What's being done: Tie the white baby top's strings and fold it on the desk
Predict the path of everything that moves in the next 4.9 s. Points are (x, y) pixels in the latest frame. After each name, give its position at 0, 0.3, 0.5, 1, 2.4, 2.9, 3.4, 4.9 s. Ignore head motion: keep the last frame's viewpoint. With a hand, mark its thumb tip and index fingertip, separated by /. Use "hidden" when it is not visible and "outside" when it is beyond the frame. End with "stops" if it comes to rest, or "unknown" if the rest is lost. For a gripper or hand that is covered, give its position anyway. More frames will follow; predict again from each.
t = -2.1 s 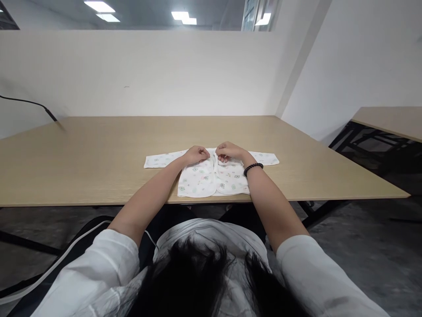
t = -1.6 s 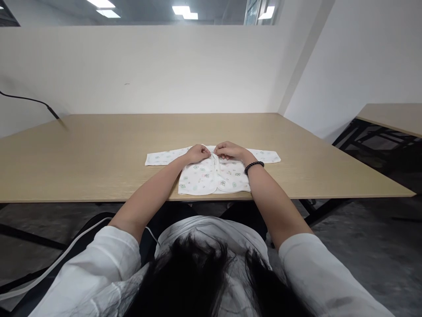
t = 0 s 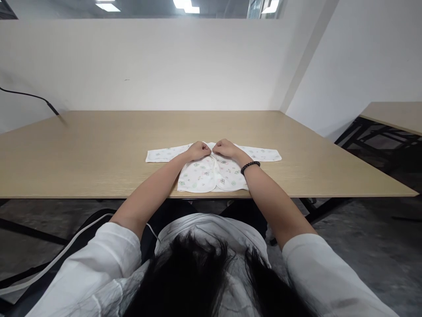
left hand: (211, 154)/(209, 157) (210, 155)/(209, 157) (210, 156)/(209, 157) (210, 155)/(209, 156) (209, 153)/(210, 154) (209, 152)/(211, 153) (206, 155)/(209, 157) (211, 163)/(210, 164)
right hand: (216, 154)/(220, 153) (215, 156)/(216, 155) (216, 156)/(219, 154) (214, 152)/(220, 150) (216, 154)/(213, 148) (214, 151)/(216, 146) (214, 160)/(216, 155) (217, 163)/(217, 163)

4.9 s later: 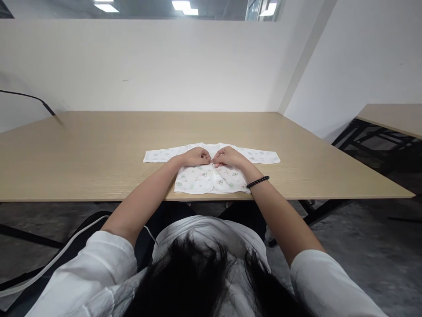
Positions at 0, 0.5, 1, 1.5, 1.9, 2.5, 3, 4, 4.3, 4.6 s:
left hand: (210, 164)/(209, 165) (209, 165)/(209, 165) (210, 163)/(205, 165) (208, 165)/(207, 162) (207, 169)/(206, 169) (209, 173)/(211, 174) (210, 175)/(211, 178) (212, 173)/(210, 180) (209, 175)/(210, 179) (209, 176)/(210, 179)
right hand: (215, 165)/(216, 165) (216, 164)/(215, 165) (216, 164)/(217, 166) (215, 163)/(219, 164) (212, 170)/(219, 171) (218, 176)/(215, 174) stops

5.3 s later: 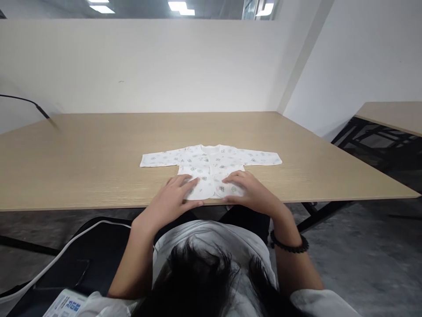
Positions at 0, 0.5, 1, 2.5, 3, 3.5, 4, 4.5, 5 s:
left hand: (201, 200)/(201, 183) (191, 203)/(194, 204) (168, 159)/(163, 156) (138, 191)/(136, 196) (162, 174)/(154, 165) (136, 174)/(132, 176) (142, 166)/(130, 158) (176, 152)/(164, 141) (204, 198)/(195, 176)
right hand: (224, 195)/(222, 185) (239, 200)/(238, 202) (259, 155)/(259, 152) (285, 181)/(285, 191) (251, 172)/(250, 164) (289, 163)/(293, 160) (210, 179)/(203, 165) (231, 183)/(238, 171) (227, 176)/(229, 175)

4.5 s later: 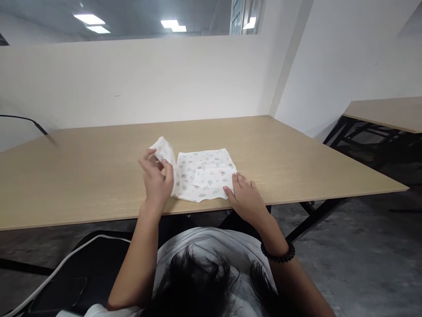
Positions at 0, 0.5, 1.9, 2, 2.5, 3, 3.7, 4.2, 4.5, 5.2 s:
white patterned baby top: (203, 175) (206, 175) (212, 192) (211, 192) (211, 168) (209, 173) stops
left hand: (171, 162)/(160, 152) (201, 205)/(192, 183) (175, 211)/(196, 196) (174, 209)/(195, 197) (189, 167)/(185, 169) (181, 177)/(182, 174) (210, 174)/(202, 164) (200, 175)/(187, 167) (194, 177)/(185, 167) (186, 178)/(186, 170)
right hand: (227, 188)/(234, 176) (223, 181)/(225, 180) (250, 203)/(235, 191) (251, 201)/(234, 194) (237, 165)/(240, 173) (237, 171)/(237, 168) (215, 171)/(220, 160) (211, 171)/(222, 161) (230, 169)/(234, 162) (239, 168)/(234, 161)

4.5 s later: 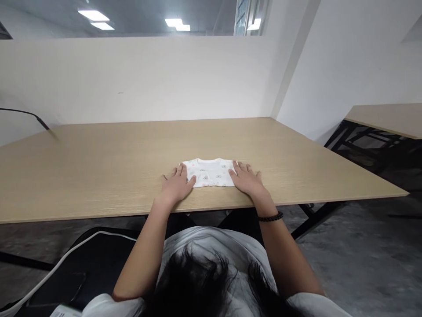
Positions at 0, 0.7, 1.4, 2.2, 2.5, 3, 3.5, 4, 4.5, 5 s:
white patterned baby top: (210, 173) (210, 172) (209, 174) (208, 173) (207, 174) (210, 237) (211, 260) (212, 254) (225, 252) (223, 246)
left hand: (194, 176)/(185, 166) (187, 177)/(187, 169) (215, 205)/(206, 178) (202, 199)/(194, 176) (202, 205)/(194, 181) (164, 256)/(189, 253) (206, 247)/(214, 249) (205, 240)/(200, 247) (217, 258)/(221, 257) (211, 239)/(207, 237)
right hand: (231, 169)/(234, 162) (239, 168)/(235, 161) (211, 195)/(212, 173) (230, 179)/(227, 174) (221, 195)/(223, 177) (254, 252)/(237, 248) (218, 251)/(211, 249) (221, 239)/(221, 241) (223, 243)/(225, 244) (236, 241)/(240, 245)

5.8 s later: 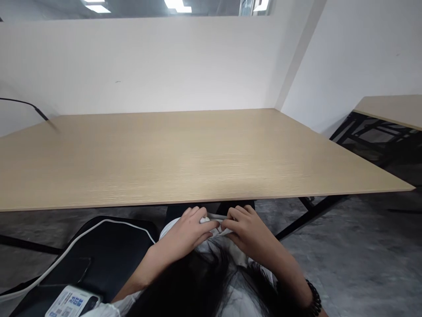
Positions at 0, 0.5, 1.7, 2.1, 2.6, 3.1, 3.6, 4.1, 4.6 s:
white patterned baby top: (218, 234) (220, 236) (217, 234) (213, 234) (215, 239) (229, 204) (211, 177) (208, 172) (208, 171)
left hand: (211, 232)/(217, 229) (215, 233)/(214, 236) (207, 241)/(207, 242) (185, 211)/(191, 216) (183, 222)/(178, 222) (162, 148)/(144, 154) (183, 156)/(180, 149) (191, 159)/(190, 157) (204, 153)/(197, 155)
right hand: (225, 232)/(222, 231) (225, 237)/(219, 238) (231, 261)/(221, 251) (240, 224)/(233, 223) (250, 220)/(250, 221) (305, 157)/(298, 152) (231, 151)/(235, 153) (220, 158)/(222, 156) (207, 152)/(212, 153)

